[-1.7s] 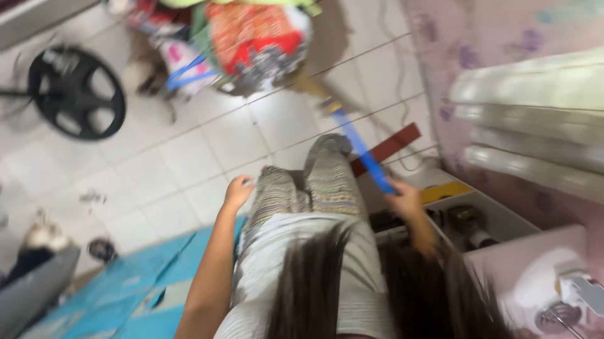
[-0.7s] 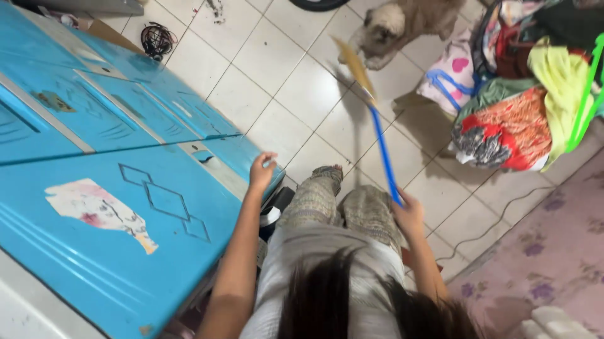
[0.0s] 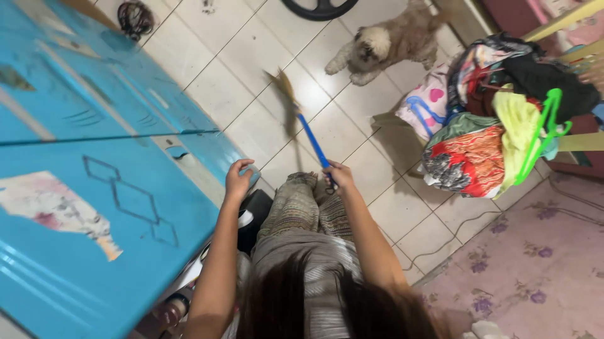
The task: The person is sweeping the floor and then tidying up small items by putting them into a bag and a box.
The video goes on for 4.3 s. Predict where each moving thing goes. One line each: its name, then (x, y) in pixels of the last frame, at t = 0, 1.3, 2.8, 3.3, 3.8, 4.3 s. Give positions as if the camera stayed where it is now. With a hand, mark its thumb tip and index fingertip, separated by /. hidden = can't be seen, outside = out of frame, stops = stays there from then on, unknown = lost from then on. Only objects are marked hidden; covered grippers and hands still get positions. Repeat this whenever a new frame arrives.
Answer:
straw broom with blue handle: (299, 115) (246, 28) (201, 10) outside outside outside
left hand: (251, 170)/(252, 162) (189, 102)/(182, 93) (155, 67)/(144, 61) (119, 0)/outside outside outside
right hand: (325, 172)/(325, 162) (317, 72)/(306, 58) outside outside outside outside

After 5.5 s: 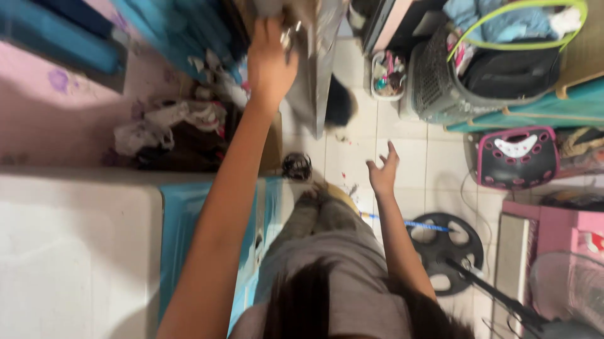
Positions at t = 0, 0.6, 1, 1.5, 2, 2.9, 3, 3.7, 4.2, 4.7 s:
gray door with metal knob: (311, 66) (323, 82) (315, 40) outside outside (227, 3) stops
small pale pink trash bin: hidden hidden hidden hidden (235, 66) (235, 66) (235, 66) (250, 60) (257, 60) (254, 67)
blue plastic trash bag: hidden hidden hidden hidden (241, 67) (241, 67) (241, 67) (251, 59) (258, 60) (253, 66)
left hand: (291, 52)/(279, 19) (323, 47)/(315, 8) (355, 4)/outside outside outside (241, 91)/(238, 89) (237, 90)/(232, 89) (218, 75)/(213, 71) (235, 73)/(239, 74) (235, 82)/(238, 83)
right hand: (369, 164)/(393, 143) (385, 189)/(406, 173) (365, 161)/(381, 140) (351, 82)/(354, 79) (316, 39)/(306, 37) (263, 69)/(260, 62) (260, 70)/(258, 62) (260, 51)/(259, 48) (259, 43)/(255, 35) (253, 49)/(246, 40)

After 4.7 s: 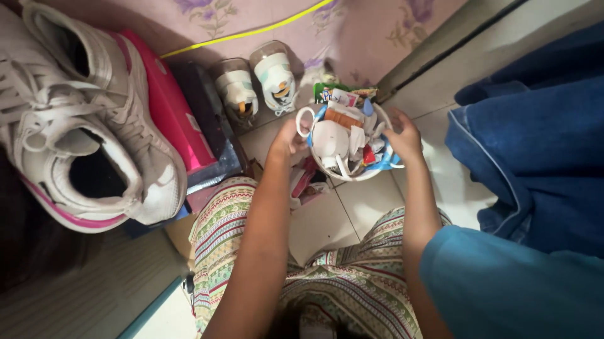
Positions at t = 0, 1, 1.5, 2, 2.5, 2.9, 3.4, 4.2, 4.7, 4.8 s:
small pale pink trash bin: (349, 141) (343, 139) (346, 134) (346, 134) (346, 134) (346, 134) (346, 134) (346, 134) (334, 133) (330, 128)
blue plastic trash bag: (350, 141) (340, 138) (342, 134) (338, 131) (340, 138) (338, 132) (341, 123) (345, 142) (329, 140) (322, 136)
green snack wrapper: (343, 91) (350, 96) (338, 99) (350, 105) (343, 108) (340, 112) (345, 104) (322, 72) stops
left hand: (305, 121)/(307, 125) (300, 124)/(297, 120) (308, 107)/(307, 113) (339, 144)/(332, 147) (315, 112)/(319, 116) (314, 101)/(316, 103) (345, 129)/(342, 128) (324, 124)/(321, 120) (302, 123)/(298, 123) (293, 129)/(290, 128)
right hand: (383, 131)/(392, 109) (316, 148)/(327, 108) (324, 151)/(329, 116) (338, 141)/(335, 120) (361, 122)/(358, 113) (332, 135)/(329, 120) (355, 128)/(344, 111) (389, 125)/(394, 112) (384, 130)/(378, 116) (374, 117)/(365, 98)

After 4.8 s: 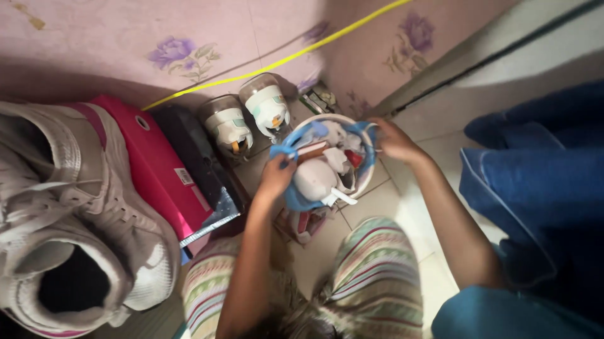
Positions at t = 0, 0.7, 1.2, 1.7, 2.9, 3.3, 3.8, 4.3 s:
small pale pink trash bin: (330, 160) (305, 159) (306, 161) (308, 163) (308, 183) (311, 168) (315, 162) (317, 156)
blue plastic trash bag: (323, 166) (300, 169) (302, 171) (304, 173) (310, 183) (313, 171) (317, 167) (320, 173)
green snack wrapper: (320, 98) (315, 91) (338, 101) (383, 119) (315, 208) stops
left hand: (292, 162)/(288, 160) (284, 199)/(280, 198) (284, 199)/(280, 197) (275, 203)/(274, 201) (301, 214)/(297, 210) (304, 207)/(303, 198) (292, 160)/(298, 145) (282, 159)/(278, 160)
right hand: (376, 144)/(365, 124) (318, 89)/(320, 84) (333, 118)/(334, 115) (387, 128)/(387, 121) (333, 109)/(333, 108) (332, 105)/(333, 109) (329, 145)/(320, 133) (342, 141)/(332, 137)

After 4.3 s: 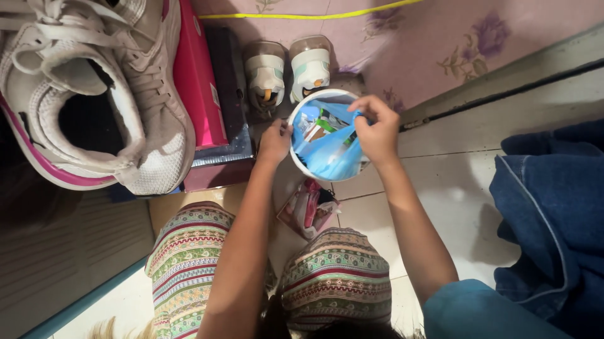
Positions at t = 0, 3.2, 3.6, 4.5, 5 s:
small pale pink trash bin: (327, 135) (365, 99) (371, 100) stops
blue plastic trash bag: (327, 141) (451, 209) (404, 198) (383, 168) (393, 175)
left hand: (290, 126)/(286, 127) (340, 125)/(330, 120) (348, 143)/(331, 124) (289, 195)/(284, 187) (281, 189)/(281, 185)
right hand: (360, 117)/(352, 108) (581, 268)/(589, 252) (466, 202)/(466, 179) (424, 168)/(429, 154) (468, 142)/(469, 143)

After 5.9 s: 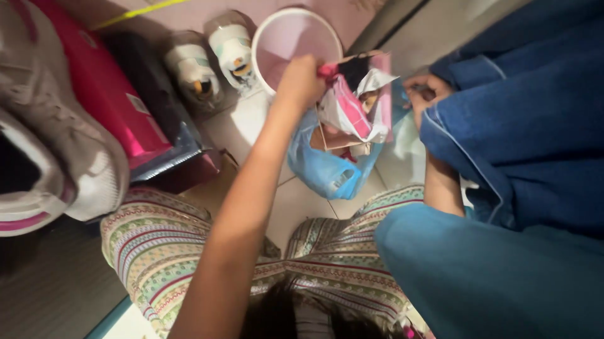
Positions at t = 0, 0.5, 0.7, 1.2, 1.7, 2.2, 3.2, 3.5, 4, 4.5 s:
blue plastic trash bag: (338, 160) (349, 135) (346, 136) (344, 140) (324, 146) (313, 154) (313, 150) (312, 155) (311, 162) (319, 155)
small pink box stuffed with scraps: (356, 102) (351, 156) (354, 154) (302, 170) stops
flat brown cardboard box: (215, 186) (215, 186) (215, 186) (215, 186) (215, 186) (215, 186) (215, 186) (215, 186) (186, 229) (130, 257)
left hand: (321, 77)/(323, 69) (343, 134)/(340, 133) (353, 133)/(343, 123) (298, 201)/(307, 198) (271, 163)/(274, 153) (271, 207)/(271, 204) (246, 174)/(243, 169) (231, 192)/(224, 188) (244, 212)/(249, 211) (220, 258)/(204, 258)
right hand: (407, 87)/(407, 82) (405, 77)/(407, 72) (400, 74)/(404, 69) (399, 76)/(405, 71) (387, 109)/(394, 105) (371, 134)/(371, 119) (385, 100)/(388, 87) (367, 114)/(363, 96) (350, 118)/(347, 105) (357, 108)/(354, 101)

